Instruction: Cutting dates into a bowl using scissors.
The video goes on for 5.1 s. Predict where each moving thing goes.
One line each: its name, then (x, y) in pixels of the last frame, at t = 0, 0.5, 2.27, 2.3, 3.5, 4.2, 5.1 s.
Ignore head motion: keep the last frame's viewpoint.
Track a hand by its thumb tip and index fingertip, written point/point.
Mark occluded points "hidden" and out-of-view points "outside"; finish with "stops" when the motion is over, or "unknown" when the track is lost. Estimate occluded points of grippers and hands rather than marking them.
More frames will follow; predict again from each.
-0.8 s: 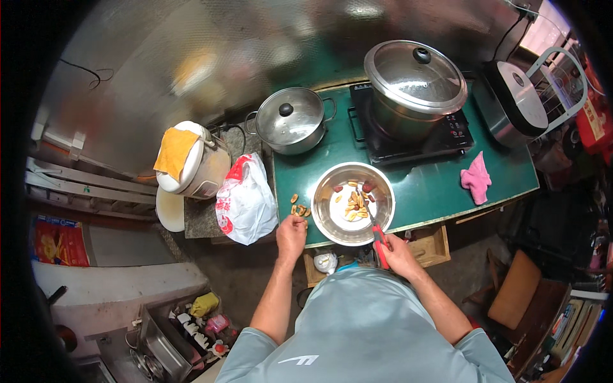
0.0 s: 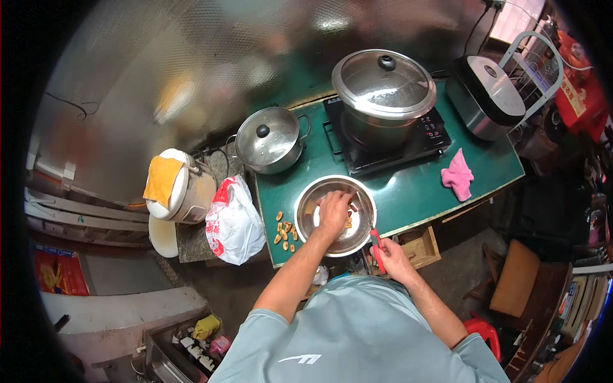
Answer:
red-handled scissors: (375, 244) (362, 238) (351, 245) (351, 245) (352, 246) stops
dark red date: (340, 206) (334, 211) (326, 221) (326, 221) (324, 220) (326, 223) (330, 223)
left hand: (347, 206)/(349, 198) (330, 212)/(334, 209) (323, 219)/(325, 221) (322, 219)/(325, 221) (323, 219)/(325, 220) (322, 222)/(325, 221) (328, 220)/(327, 220)
right hand: (372, 248)/(375, 251) (360, 256)/(371, 251) (356, 262)/(364, 256) (356, 262)/(364, 255) (356, 260)/(364, 257) (355, 258)/(358, 268) (351, 259)/(356, 263)

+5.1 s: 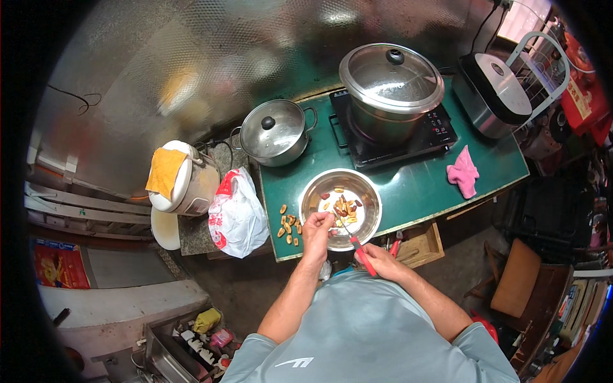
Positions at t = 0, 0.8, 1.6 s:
dark red date: (333, 217) (333, 217) (320, 217)

